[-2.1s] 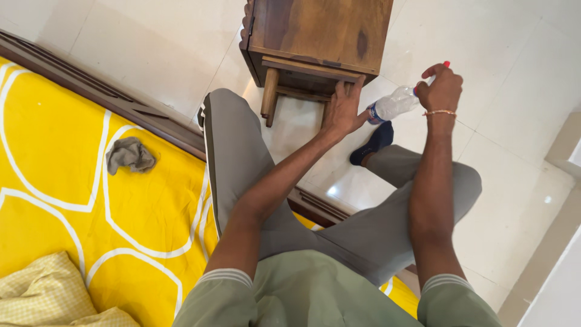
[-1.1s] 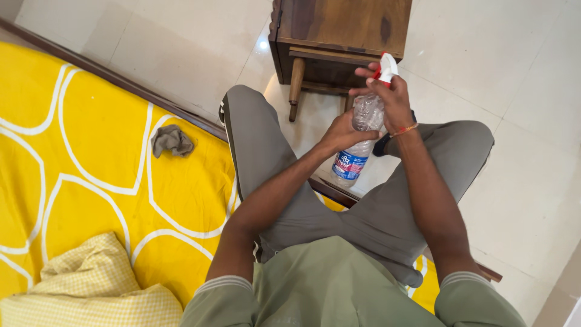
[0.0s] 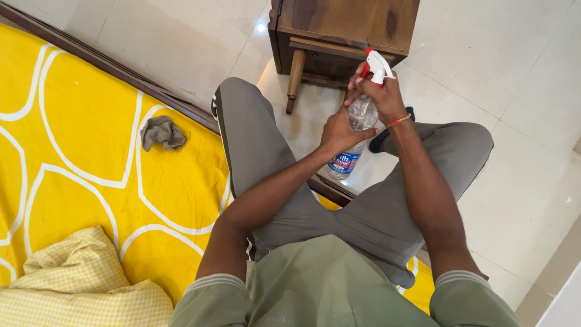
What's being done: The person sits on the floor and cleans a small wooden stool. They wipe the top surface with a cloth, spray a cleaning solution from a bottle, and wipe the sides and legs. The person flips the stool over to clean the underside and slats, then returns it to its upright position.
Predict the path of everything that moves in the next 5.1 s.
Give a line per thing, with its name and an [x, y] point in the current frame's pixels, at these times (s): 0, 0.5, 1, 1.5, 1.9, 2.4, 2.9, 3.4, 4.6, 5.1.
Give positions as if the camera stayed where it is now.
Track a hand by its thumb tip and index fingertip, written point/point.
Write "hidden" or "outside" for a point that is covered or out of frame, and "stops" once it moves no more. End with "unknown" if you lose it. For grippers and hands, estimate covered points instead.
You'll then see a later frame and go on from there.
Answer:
clear plastic spray bottle with red and white trigger: [360, 118] [360, 117] [342, 116] [332, 123] [330, 127] [335, 121] [354, 141] [392, 154] [353, 142] [339, 142]
left hand: [375, 133]/[354, 105] [369, 138]/[353, 106] [344, 132]/[341, 113] [334, 135]/[330, 125] [330, 139]/[326, 123] [334, 128]/[333, 115] [358, 123]/[358, 107] [384, 153]/[391, 123] [362, 134]/[347, 113] [342, 128]/[324, 107]
right hand: [357, 81]/[356, 70] [359, 93]/[359, 74] [339, 124]/[346, 106] [332, 134]/[334, 125] [334, 137]/[332, 129] [337, 128]/[334, 115] [344, 113]/[349, 97] [389, 102]/[387, 110] [338, 104]/[338, 106] [309, 103]/[314, 108]

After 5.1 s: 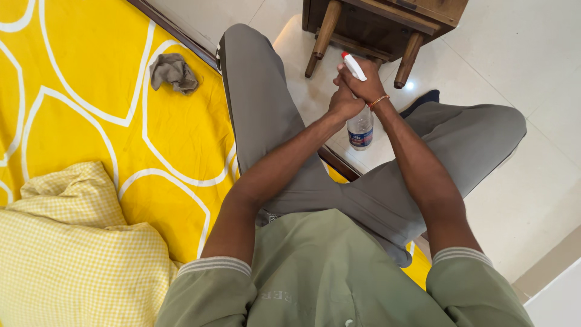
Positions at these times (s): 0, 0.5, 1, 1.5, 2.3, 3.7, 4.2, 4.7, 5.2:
clear plastic spray bottle with red and white trigger: [360, 114] [357, 111] [347, 88] [349, 101] [340, 101] stops
grey cleaning cloth: [173, 74] [173, 74] [173, 74] [173, 74] [173, 74] outside [334, 6] [339, 1] [335, 33]
left hand: [365, 100]/[349, 74] [362, 101]/[356, 86] [345, 100]/[346, 81] [348, 111]/[348, 97] [357, 68]/[351, 65] outside outside outside outside
right hand: [338, 65]/[341, 72] [343, 71]/[349, 67] [354, 96]/[357, 86] [353, 107]/[351, 95] [362, 57]/[361, 45] outside [330, 28]/[328, 10] [323, 13]/[329, 8] [325, 32]/[329, 28]

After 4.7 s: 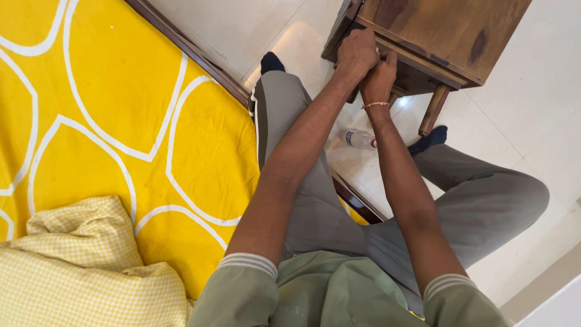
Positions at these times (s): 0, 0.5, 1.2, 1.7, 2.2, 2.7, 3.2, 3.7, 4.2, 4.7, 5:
grey cleaning cloth: [379, 55] [369, 81] [351, 93] [370, 76] [395, 83] [421, 90] [450, 98] [441, 95] [438, 106] [443, 105] [421, 120]
left hand: [375, 50]/[368, 40] [375, 52]/[369, 44] [378, 52]/[369, 46] [380, 53]/[370, 47] [380, 56]/[370, 50] [380, 59]/[370, 53] [374, 76]/[368, 65] [368, 79]/[362, 65] [370, 82]/[362, 66] stops
right hand: [362, 63]/[368, 59] [359, 79]/[364, 74] [349, 100]/[350, 92] [334, 83]/[344, 68] [344, 88]/[344, 73] [344, 116]/[339, 116] [442, 111]/[448, 96] [435, 113]/[435, 102] [424, 122]/[431, 106] [441, 104]/[444, 102] [438, 117]/[428, 110]

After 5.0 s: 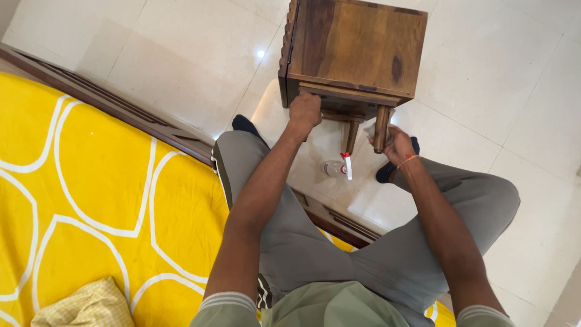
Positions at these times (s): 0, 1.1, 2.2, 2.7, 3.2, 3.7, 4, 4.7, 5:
grey cleaning cloth: [378, 134] [378, 111] [382, 88] [332, 90] [335, 87] [408, 91] [397, 71] [337, 61] [336, 59]
left hand: [317, 114]/[312, 104] [315, 113]/[318, 107] [319, 111]/[319, 100] [316, 107]/[314, 96] [315, 100]/[306, 90] [329, 95]/[323, 86] [329, 96]/[322, 82] [328, 88]/[325, 81] [327, 84]/[324, 81]
right hand: [390, 128]/[381, 124] [377, 115]/[377, 105] [377, 108]/[378, 94] [335, 106]/[328, 88] [341, 102]/[329, 83] [421, 98]/[417, 85] [402, 82]/[401, 67] [344, 75]/[331, 62] [348, 71]/[335, 59]

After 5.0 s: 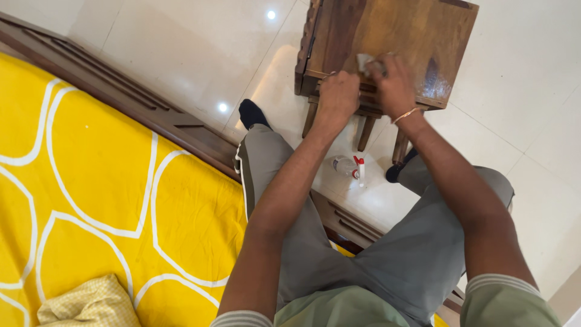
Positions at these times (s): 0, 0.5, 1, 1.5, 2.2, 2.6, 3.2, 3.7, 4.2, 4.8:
grey cleaning cloth: [369, 64] [406, 45] [453, 17] [348, 54] outside [345, 26] [327, 48] outside [327, 19] outside
left hand: [355, 92]/[352, 88] [353, 89]/[352, 88] [354, 93]/[350, 89] [348, 94]/[346, 87] [352, 118]/[350, 97] [351, 124]/[351, 101] [356, 122]/[349, 93] [352, 107]/[349, 89] [359, 106]/[353, 85] [359, 112]/[354, 82]
right hand: [380, 80]/[368, 65] [410, 71]/[408, 53] [452, 46]/[444, 23] [351, 84]/[341, 66] [460, 14]/outside [356, 46]/[339, 40] [339, 62]/[327, 56] outside [337, 41]/[323, 33] outside

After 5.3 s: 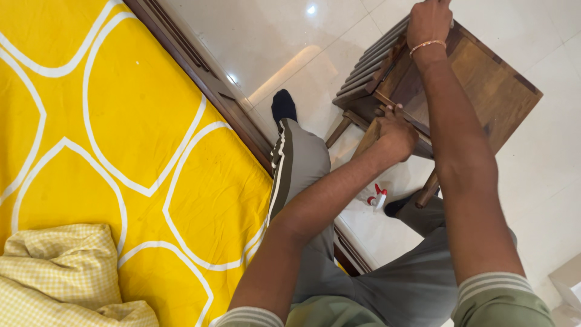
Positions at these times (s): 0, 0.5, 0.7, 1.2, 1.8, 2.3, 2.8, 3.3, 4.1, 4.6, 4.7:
grey cleaning cloth: [418, 21] [405, 34] [383, 67] [422, 111] [495, 157] [447, 98] [523, 133] [444, 62] [496, 120] [460, 47] hidden
left hand: [397, 154]/[401, 128] [398, 160]/[406, 134] [398, 156]/[402, 137] [379, 173]/[384, 151] [380, 176]/[389, 153] [399, 149]/[408, 119] [392, 154]/[396, 136] [392, 151]/[395, 128] [398, 148]/[400, 124] [400, 142]/[395, 123] [401, 143]/[395, 123]
right hand: [424, 20]/[424, 22] [396, 65]/[395, 62] [389, 92]/[383, 86] [417, 134]/[412, 127] [483, 173]/[480, 165] [426, 118]/[429, 102] [509, 152]/[506, 142] [429, 81]/[423, 70] [476, 138]/[478, 119] [438, 54]/[441, 34] [441, 45]/[437, 37]

